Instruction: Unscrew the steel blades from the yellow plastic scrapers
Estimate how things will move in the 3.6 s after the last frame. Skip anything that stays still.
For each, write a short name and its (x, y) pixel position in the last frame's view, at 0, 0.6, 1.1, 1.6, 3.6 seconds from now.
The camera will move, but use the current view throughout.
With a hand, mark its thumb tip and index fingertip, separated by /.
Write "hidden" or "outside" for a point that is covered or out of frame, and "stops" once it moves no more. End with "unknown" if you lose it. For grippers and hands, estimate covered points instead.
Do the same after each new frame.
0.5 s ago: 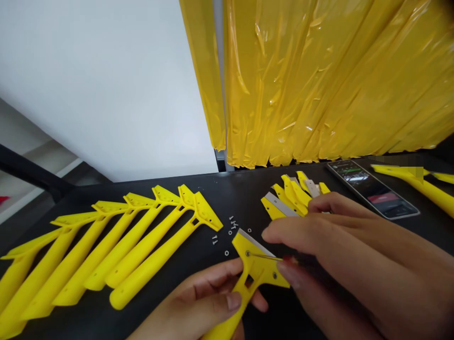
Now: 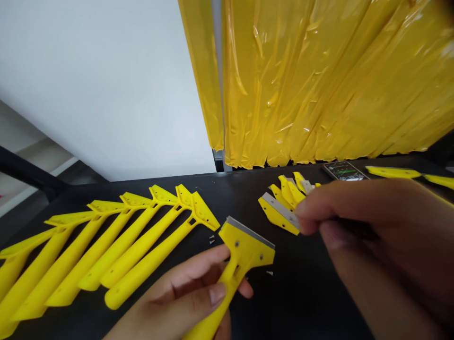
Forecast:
yellow plastic scraper: (231, 291) (223, 288) (207, 264) (208, 262) (161, 255)
steel blade with yellow clamp plate: (252, 251) (251, 255) (242, 230) (288, 211) (295, 206)
right hand: (318, 236)/(289, 209) (256, 255)/(275, 284) (251, 246)/(270, 252) (298, 208)/(313, 211) (315, 173)/(305, 180)

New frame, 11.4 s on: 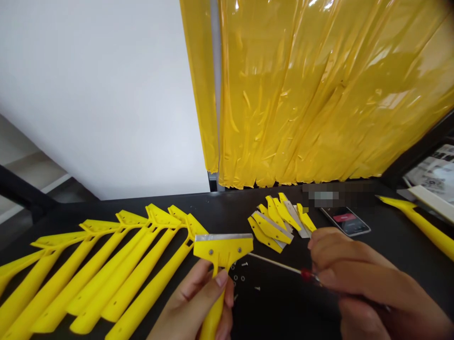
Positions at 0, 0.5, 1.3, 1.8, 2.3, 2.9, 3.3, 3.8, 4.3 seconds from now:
yellow plastic scraper: hidden (217, 298) (216, 302) (214, 303) (213, 304) (216, 310) stops
red-handled screwdriver: hidden (281, 264) (278, 262) (281, 255) (275, 251) (279, 255) (281, 259) (279, 263) (283, 262)

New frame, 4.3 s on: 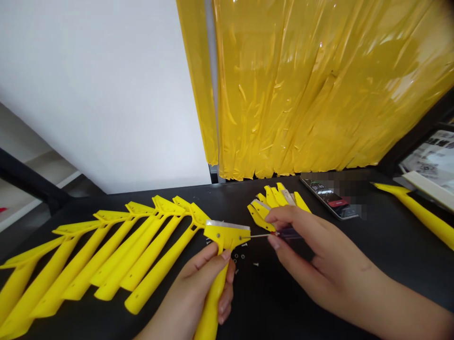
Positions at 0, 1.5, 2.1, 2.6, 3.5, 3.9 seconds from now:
yellow plastic scraper: (217, 279) (218, 280) (218, 280) (219, 281) (219, 280) (223, 286)
red-handled screwdriver: (275, 234) (273, 232) (274, 233) (274, 232) (274, 235) (269, 242)
left hand: (233, 251)/(232, 271) (235, 250)/(231, 267) (235, 251)/(231, 269) (237, 253)/(232, 268) (234, 252)/(232, 268) (241, 259)/(244, 279)
right hand: (279, 238)/(267, 227) (280, 237)/(268, 222) (280, 238)/(269, 222) (282, 237)/(269, 221) (283, 238)/(270, 226) (282, 252)/(270, 243)

